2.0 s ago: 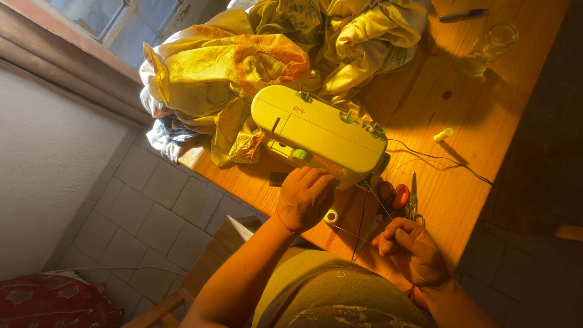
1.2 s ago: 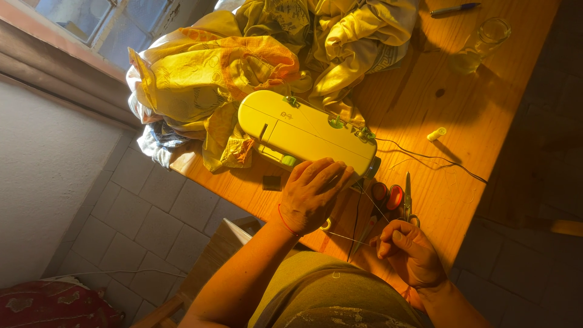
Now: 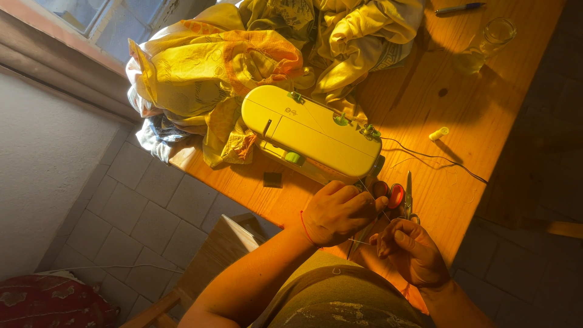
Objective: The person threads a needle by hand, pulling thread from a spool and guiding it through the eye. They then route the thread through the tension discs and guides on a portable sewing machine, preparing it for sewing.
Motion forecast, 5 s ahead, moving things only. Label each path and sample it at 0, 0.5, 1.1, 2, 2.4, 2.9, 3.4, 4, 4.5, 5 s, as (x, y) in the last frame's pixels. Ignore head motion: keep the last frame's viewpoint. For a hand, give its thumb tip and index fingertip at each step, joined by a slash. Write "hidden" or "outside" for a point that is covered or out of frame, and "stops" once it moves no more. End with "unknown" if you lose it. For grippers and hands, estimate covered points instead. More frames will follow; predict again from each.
left hand: (374, 209)/(386, 202) (376, 192)/(377, 187) (377, 194)/(378, 189) (381, 209)/(377, 208) (378, 207)/(381, 202) (386, 208)/(383, 207) (381, 205)/(377, 204) (387, 208)/(377, 210) (376, 197)/(375, 191) (381, 211)/(381, 207)

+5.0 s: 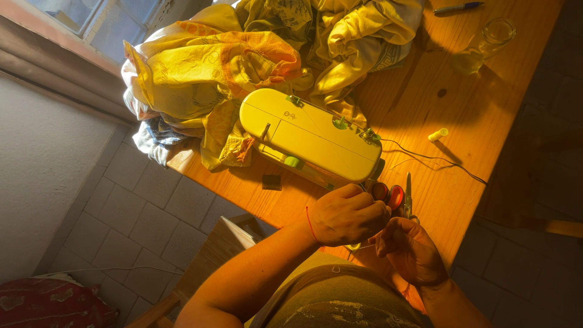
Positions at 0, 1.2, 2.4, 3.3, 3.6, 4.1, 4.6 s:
strand of yellow thread: (390, 218) (383, 212) (385, 215) (383, 210) (384, 213) (387, 220) (381, 206)
left hand: (382, 216)/(381, 212) (374, 199)/(375, 193) (381, 205)/(379, 196) (376, 196)/(371, 196) (379, 202)/(380, 192) (378, 212)/(371, 218) (370, 183)/(370, 182)

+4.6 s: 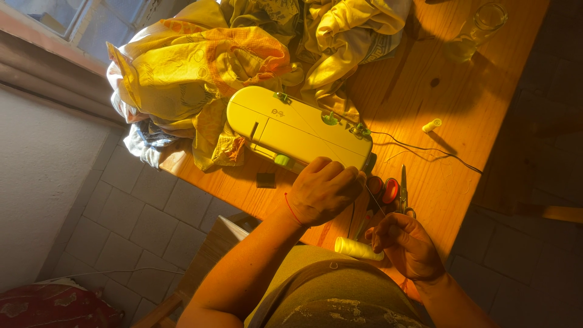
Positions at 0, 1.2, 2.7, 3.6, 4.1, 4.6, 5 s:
strand of yellow thread: (374, 200) (375, 198) (387, 214) (377, 201) (384, 210) (382, 206) (386, 212)
left hand: (362, 179)/(361, 177) (353, 175)/(358, 177) (378, 221)/(374, 220) (366, 186)/(361, 187) (376, 204)/(375, 207) (373, 194)/(372, 194) (382, 208)/(376, 210)

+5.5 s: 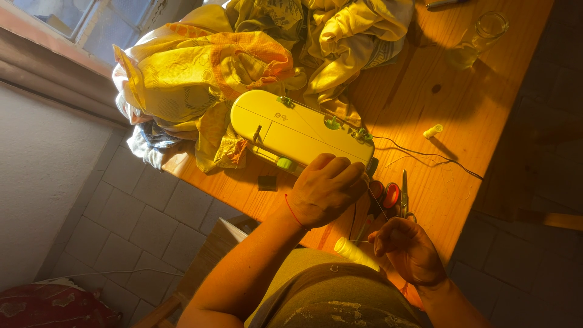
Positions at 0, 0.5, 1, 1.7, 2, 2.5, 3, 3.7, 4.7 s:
strand of yellow thread: (377, 203) (389, 217) (380, 204) (385, 212) (381, 204) (391, 217) (381, 206) (368, 198) (367, 198)
left hand: (362, 181)/(363, 179) (384, 217)/(379, 217) (366, 185)/(361, 189) (377, 205)/(377, 203) (369, 185)/(363, 187) (389, 220)/(380, 221) (366, 183)/(360, 187) (386, 220)/(384, 222) (388, 218)/(393, 219)

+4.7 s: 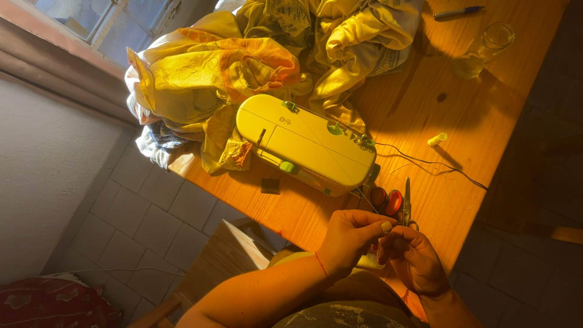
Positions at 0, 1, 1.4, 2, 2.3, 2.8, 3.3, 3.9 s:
left hand: (390, 224)/(395, 226) (367, 230)/(369, 222) (313, 206)/(294, 177) (325, 192)/(308, 180) (327, 192)/(309, 180) (278, 144)/(274, 149) (308, 108)/(309, 110) (297, 102)/(300, 105)

